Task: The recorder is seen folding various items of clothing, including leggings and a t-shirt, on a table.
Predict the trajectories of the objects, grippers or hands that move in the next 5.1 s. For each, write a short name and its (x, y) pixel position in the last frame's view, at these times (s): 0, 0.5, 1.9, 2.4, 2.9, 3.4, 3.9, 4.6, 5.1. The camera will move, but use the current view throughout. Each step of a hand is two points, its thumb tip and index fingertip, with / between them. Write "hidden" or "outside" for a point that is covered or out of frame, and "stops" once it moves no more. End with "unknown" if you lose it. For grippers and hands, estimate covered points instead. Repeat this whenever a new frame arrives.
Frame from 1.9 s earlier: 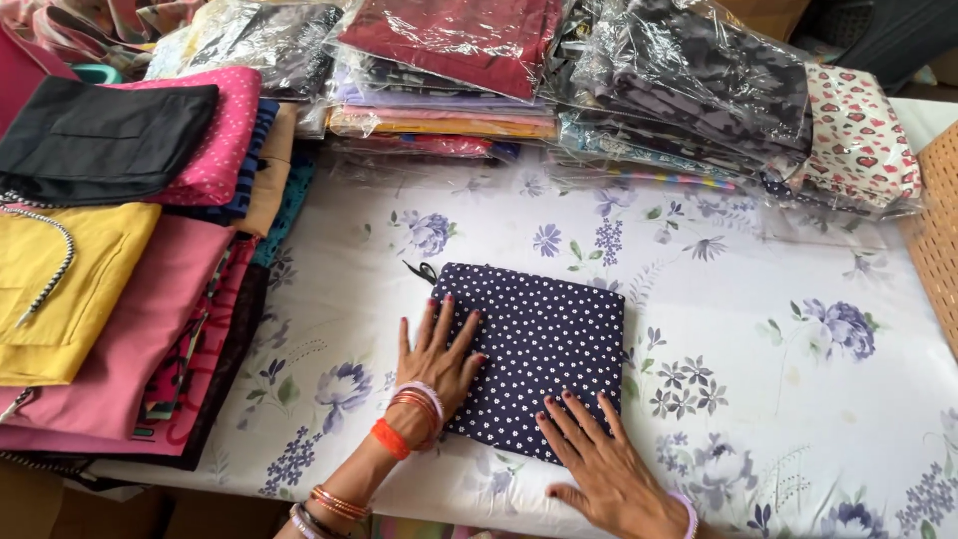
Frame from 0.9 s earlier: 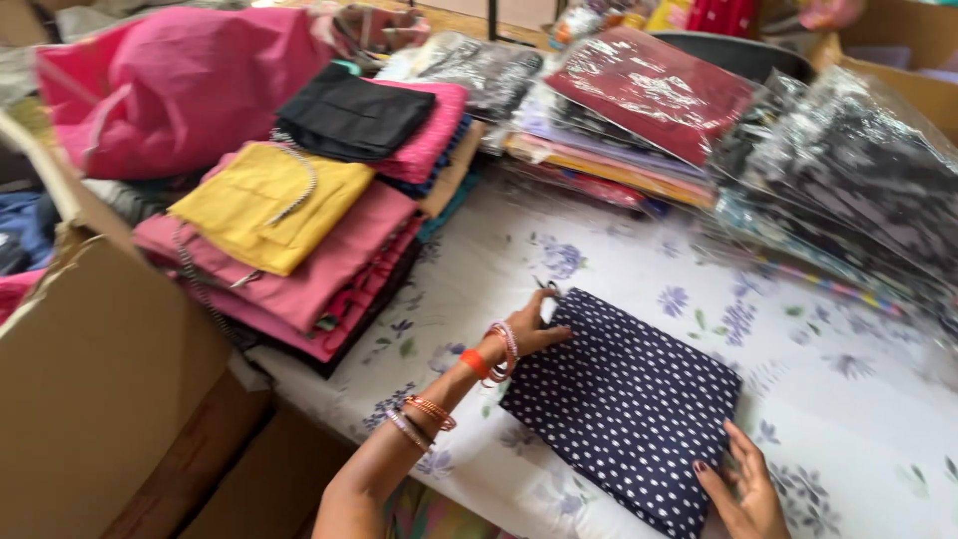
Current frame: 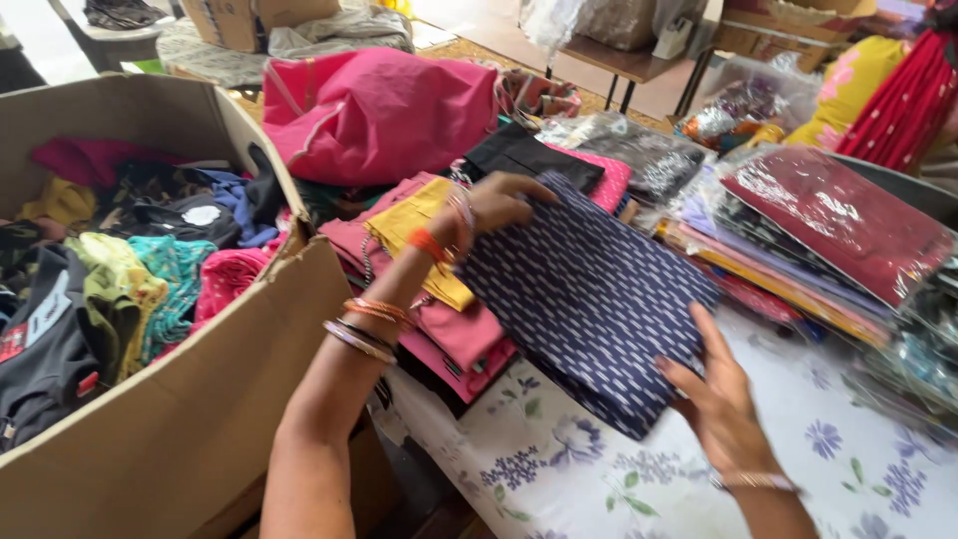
folded navy leggings with white flower print: (584, 299) (443, 242) stops
black t-shirt: (45, 352) (45, 352) (45, 352) (56, 332) (7, 309) outside (194, 81) (879, 402) outside
left hand: (526, 217)/(553, 201) (379, 182)/(405, 165) (334, 181)/(340, 174) (34, 331)/(32, 309) outside outside outside outside outside
right hand: (661, 367)/(687, 307) (480, 271)/(508, 237) (557, 410)/(549, 364) (559, 410)/(555, 371) (562, 413)/(557, 374) (559, 415)/(554, 377) (557, 417)/(551, 380) (647, 485)/(636, 440) outside

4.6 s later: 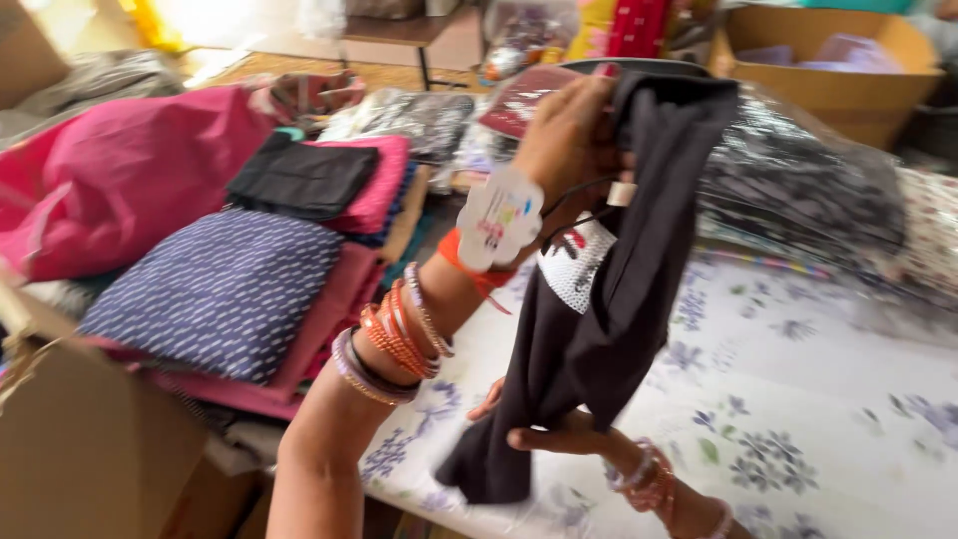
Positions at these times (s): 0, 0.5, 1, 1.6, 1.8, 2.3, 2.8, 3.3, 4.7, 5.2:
black t-shirt: (606, 284) (674, 301) (678, 277) (752, 323) (839, 342) (951, 505) outside (570, 355) (677, 437) (671, 442)
left hand: (607, 79)/(630, 100) (662, 77)/(669, 106) (719, 155)/(743, 112) (678, 296)/(683, 266) (725, 381)/(723, 317) (817, 446)/(815, 434) (900, 465)/(854, 499) (465, 412)/(481, 414) (475, 519)/(477, 477) (531, 285)/(519, 287)
right hand: (509, 430)/(494, 394) (755, 432)/(734, 352) (669, 376)/(712, 314) outside/(953, 288) outside unknown

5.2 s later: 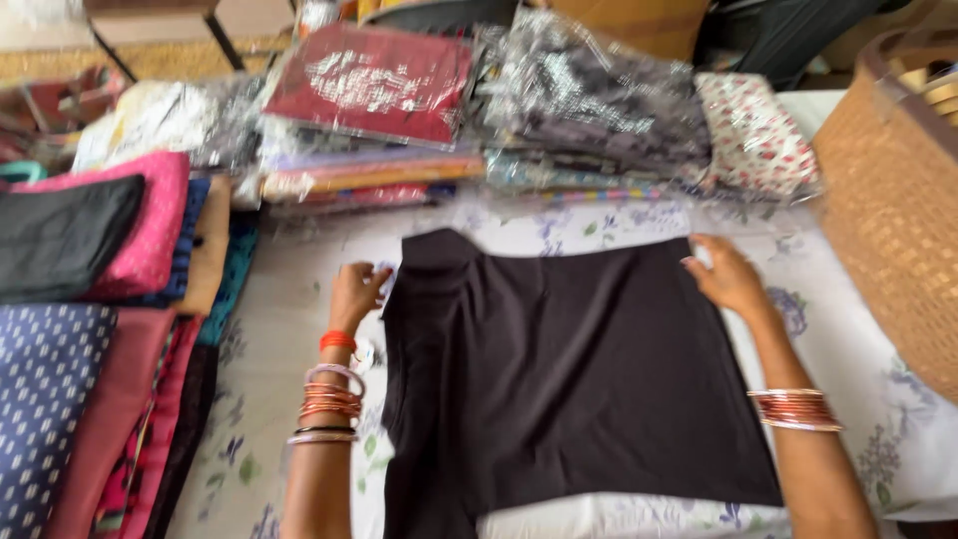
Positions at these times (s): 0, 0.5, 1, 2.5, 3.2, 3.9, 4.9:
black t-shirt: (569, 377) (564, 367) (552, 361) (561, 345) (558, 353) (561, 361) (556, 362)
left hand: (389, 273)/(379, 278) (405, 240)/(400, 241) (390, 235)/(376, 216) (382, 390)/(360, 395) (404, 464)/(374, 479) (405, 510)/(379, 487) (426, 437)/(403, 388)
right hand: (684, 262)/(695, 237) (664, 248)/(674, 238) (652, 235)/(666, 215) (740, 474)/(744, 444) (749, 477)/(743, 463) (791, 471)/(784, 460) (686, 408)/(704, 361)

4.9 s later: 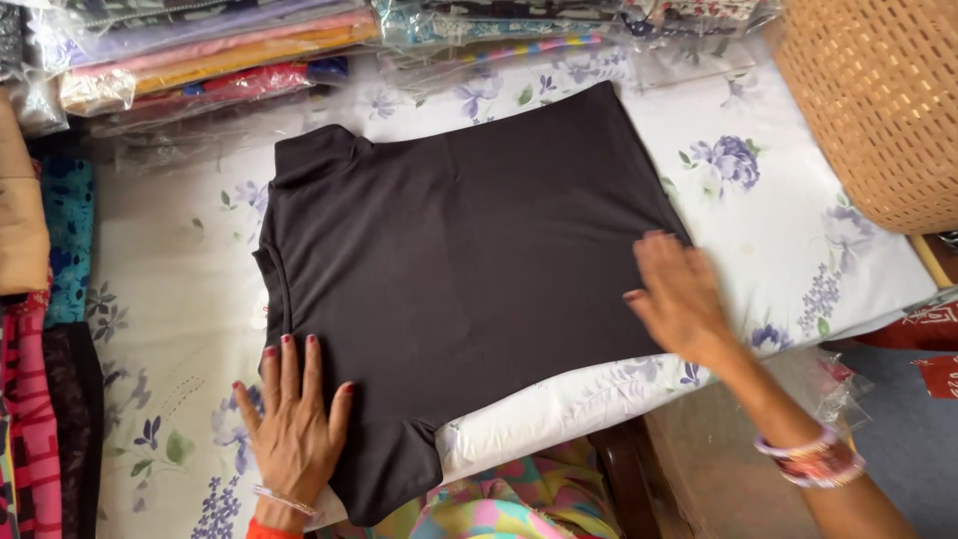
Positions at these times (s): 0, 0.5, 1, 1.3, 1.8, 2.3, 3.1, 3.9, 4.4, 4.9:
left hand: (353, 386)/(314, 339) (460, 335)/(430, 282) (344, 339)/(294, 300) (450, 265)/(422, 221) (320, 246)/(285, 217) (407, 203)/(384, 167) (411, 232)/(380, 194) (465, 323)/(439, 271) (348, 375)/(307, 332) (346, 511)/(302, 500)
right hand: (625, 296)/(640, 244) (524, 324)/(526, 262) (623, 238)/(639, 192) (519, 257)/(522, 208) (587, 170)/(604, 130) (507, 174)/(506, 133) (469, 230)/(468, 181) (482, 332)/(478, 270) (657, 285)/(676, 237) (640, 381)/(631, 338)

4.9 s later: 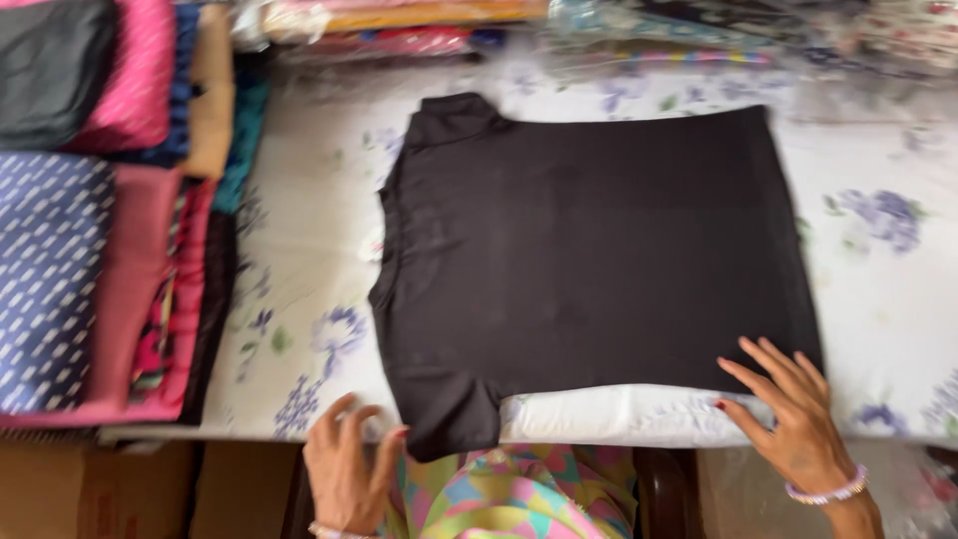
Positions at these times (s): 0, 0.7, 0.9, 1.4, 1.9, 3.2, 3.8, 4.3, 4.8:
black t-shirt: (591, 258) (592, 254) (580, 246) (581, 237) (591, 234) (586, 239) (582, 270) stops
left hand: (403, 429)/(369, 407) (421, 394)/(384, 349) (404, 381)/(400, 368) (399, 316)/(401, 304) (372, 288)/(368, 271) (372, 325)/(368, 298) (398, 354)/(396, 330) (509, 383)/(509, 327) (440, 356)/(408, 301)
right hand: (715, 409)/(719, 364) (654, 404)/(661, 355) (744, 387)/(743, 352) (815, 325)/(818, 307) (799, 301)/(826, 273) (810, 327)/(806, 277) (811, 360)/(816, 318) (666, 375)/(680, 312) (753, 340)/(779, 292)

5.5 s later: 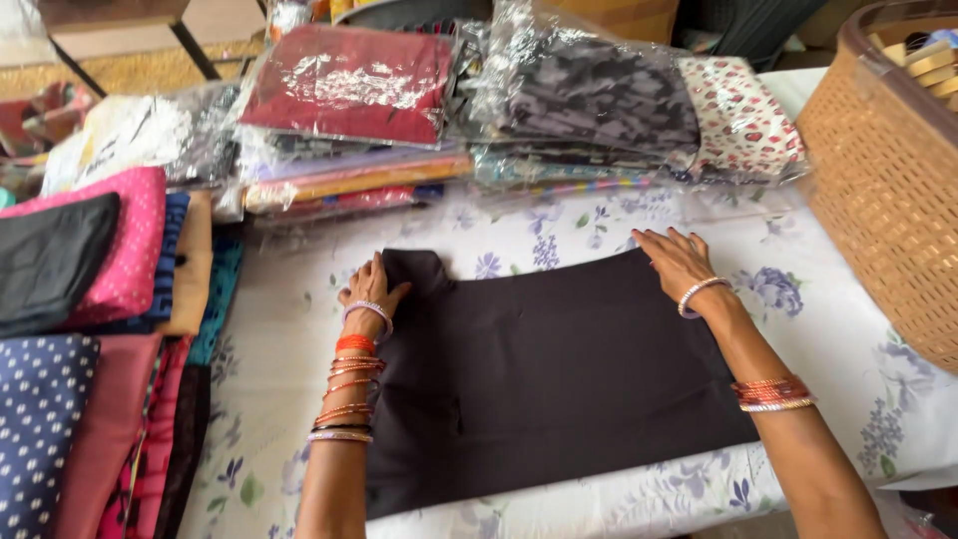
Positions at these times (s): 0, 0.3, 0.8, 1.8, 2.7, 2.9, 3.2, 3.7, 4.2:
black t-shirt: (554, 374) (560, 379) (548, 389) (541, 409) stops
left hand: (408, 286)/(376, 249) (412, 294)/(382, 250) (383, 333)/(371, 324) (359, 415)/(370, 395) (407, 371)/(389, 331) (407, 371)/(388, 332) (429, 362)/(396, 318) (478, 397)/(452, 345) (473, 396)/(449, 345)
right hand: (662, 262)/(637, 232) (651, 262)/(633, 243) (666, 299)/(668, 287) (689, 333)/(682, 322) (634, 316)/(634, 279) (662, 306)/(666, 271) (642, 308)/(654, 270) (641, 324)/(647, 284) (720, 333)/(734, 336)

